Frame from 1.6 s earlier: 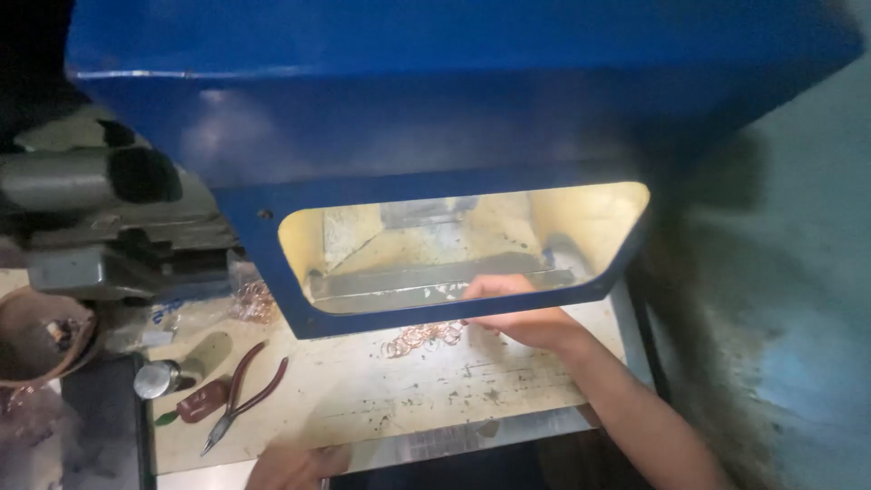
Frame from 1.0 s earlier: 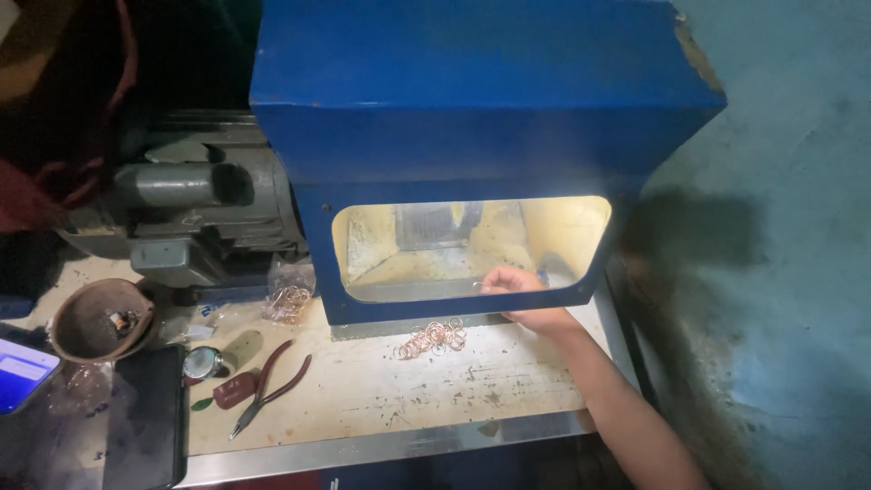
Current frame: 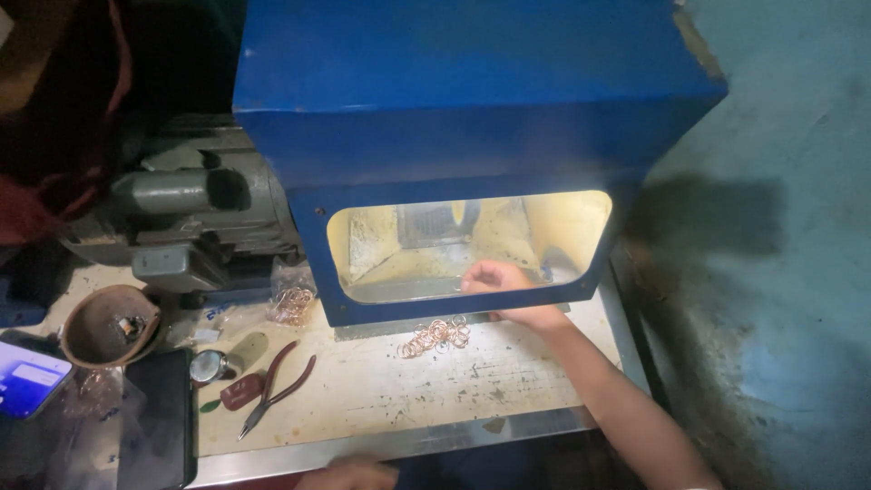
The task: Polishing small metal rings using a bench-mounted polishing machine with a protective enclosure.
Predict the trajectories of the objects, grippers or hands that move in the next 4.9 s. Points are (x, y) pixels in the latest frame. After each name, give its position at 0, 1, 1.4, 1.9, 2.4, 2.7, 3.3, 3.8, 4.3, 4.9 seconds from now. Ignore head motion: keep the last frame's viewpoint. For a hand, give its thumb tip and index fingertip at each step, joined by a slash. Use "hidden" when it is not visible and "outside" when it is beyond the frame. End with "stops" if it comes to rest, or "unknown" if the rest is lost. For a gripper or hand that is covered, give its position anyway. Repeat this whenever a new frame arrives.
small metal ring: (460, 282) (453, 244) (452, 236) (466, 240) (460, 232) stops
left hand: (378, 477)/(393, 483) (450, 243)/(451, 235) (449, 237)/(450, 231) (463, 241)/(463, 237) (458, 229)/(461, 225) (450, 228)/(453, 223) (456, 227)/(455, 220) (455, 230)/(456, 226) stops
right hand: (461, 284)/(464, 293) (452, 249)/(453, 250) (453, 247)/(454, 244) (466, 243)/(465, 244) (459, 231)/(461, 239) (453, 234)/(459, 245) (461, 230)/(468, 239) (464, 233)/(469, 241) (465, 235)/(468, 240) (457, 233)/(466, 235)

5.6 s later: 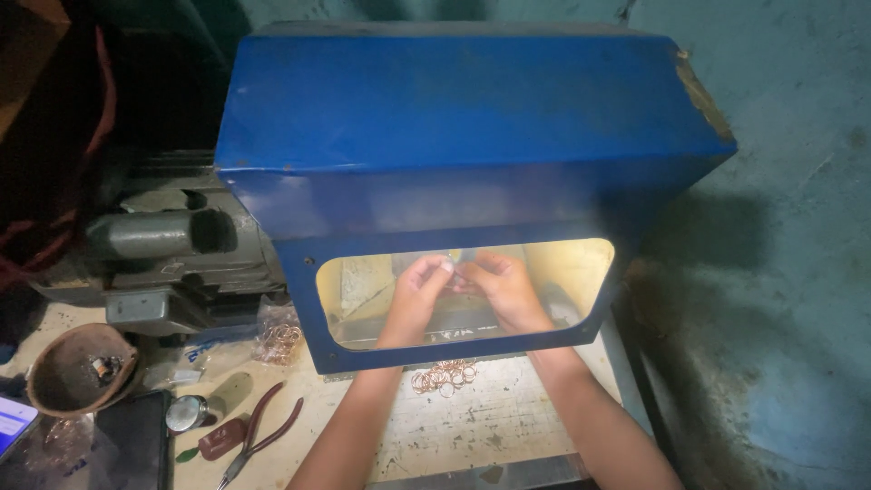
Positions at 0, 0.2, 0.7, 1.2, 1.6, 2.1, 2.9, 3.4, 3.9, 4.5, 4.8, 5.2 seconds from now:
left hand: (451, 264)/(454, 261) (451, 262)/(454, 257) (449, 262)/(452, 258) (450, 266)/(452, 266) (450, 265)/(452, 265) (445, 259)/(446, 257) (448, 269)/(435, 250) (453, 271)/(449, 256) (455, 261)/(454, 252) (442, 258)/(450, 258) (450, 257)/(456, 256) (445, 259)/(446, 254)

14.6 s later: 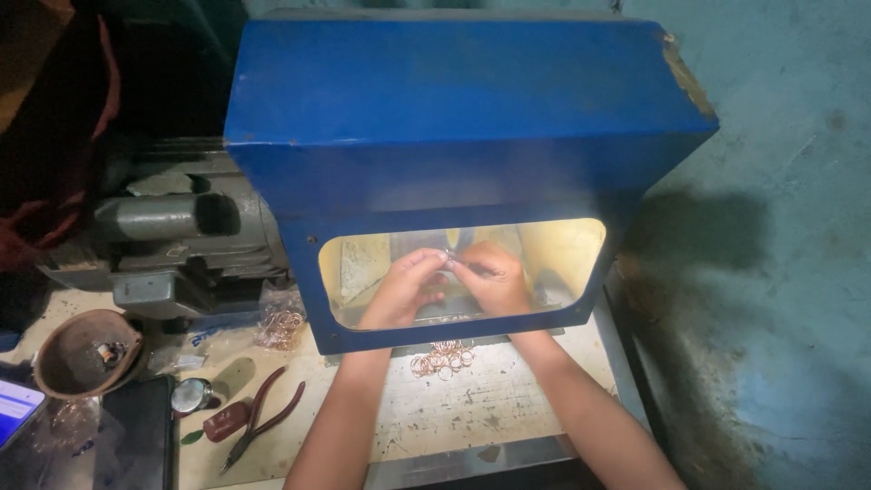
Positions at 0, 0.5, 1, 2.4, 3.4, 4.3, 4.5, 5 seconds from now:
small metal ring: hidden hidden hidden hidden hidden (442, 298) (457, 263) (449, 263)
left hand: (446, 258)/(454, 260) (447, 250)/(447, 248) (445, 256)/(443, 245) (444, 255)/(447, 247) (392, 236)/(391, 234) (424, 245)/(425, 242) (457, 272)/(451, 252) (446, 260)/(448, 251)
right hand: (446, 265)/(452, 261) (449, 254)/(454, 257) (451, 262)/(455, 262) (451, 259)/(455, 255) (400, 335)/(404, 328) (437, 303)/(440, 301) (462, 255)/(463, 261) (447, 271)/(458, 263)

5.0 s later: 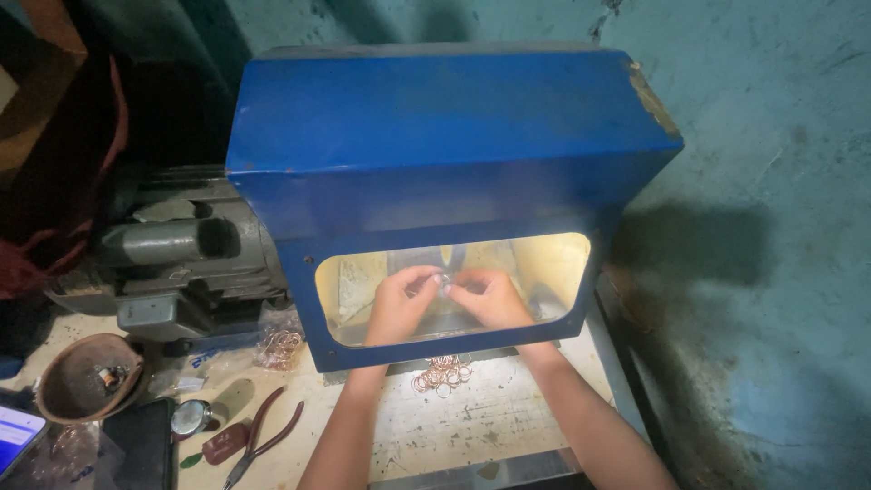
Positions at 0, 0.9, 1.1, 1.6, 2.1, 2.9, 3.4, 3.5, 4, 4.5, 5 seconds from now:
left hand: (439, 278)/(441, 270) (441, 261)/(443, 255) (437, 261)/(439, 255) (441, 267)/(446, 265) (440, 268)/(442, 263) (444, 267)/(446, 268) (450, 272)/(451, 270) (449, 271)/(449, 267) (442, 268)/(446, 268) stops
right hand: (441, 289)/(452, 281) (450, 267)/(453, 280) (440, 265)/(444, 275) (454, 267)/(456, 278) (439, 267)/(445, 276) (448, 268)/(451, 273) (445, 272)/(450, 273) (446, 268)/(451, 271) (449, 268)/(452, 276) (449, 269)/(452, 276) (441, 269)/(444, 272)

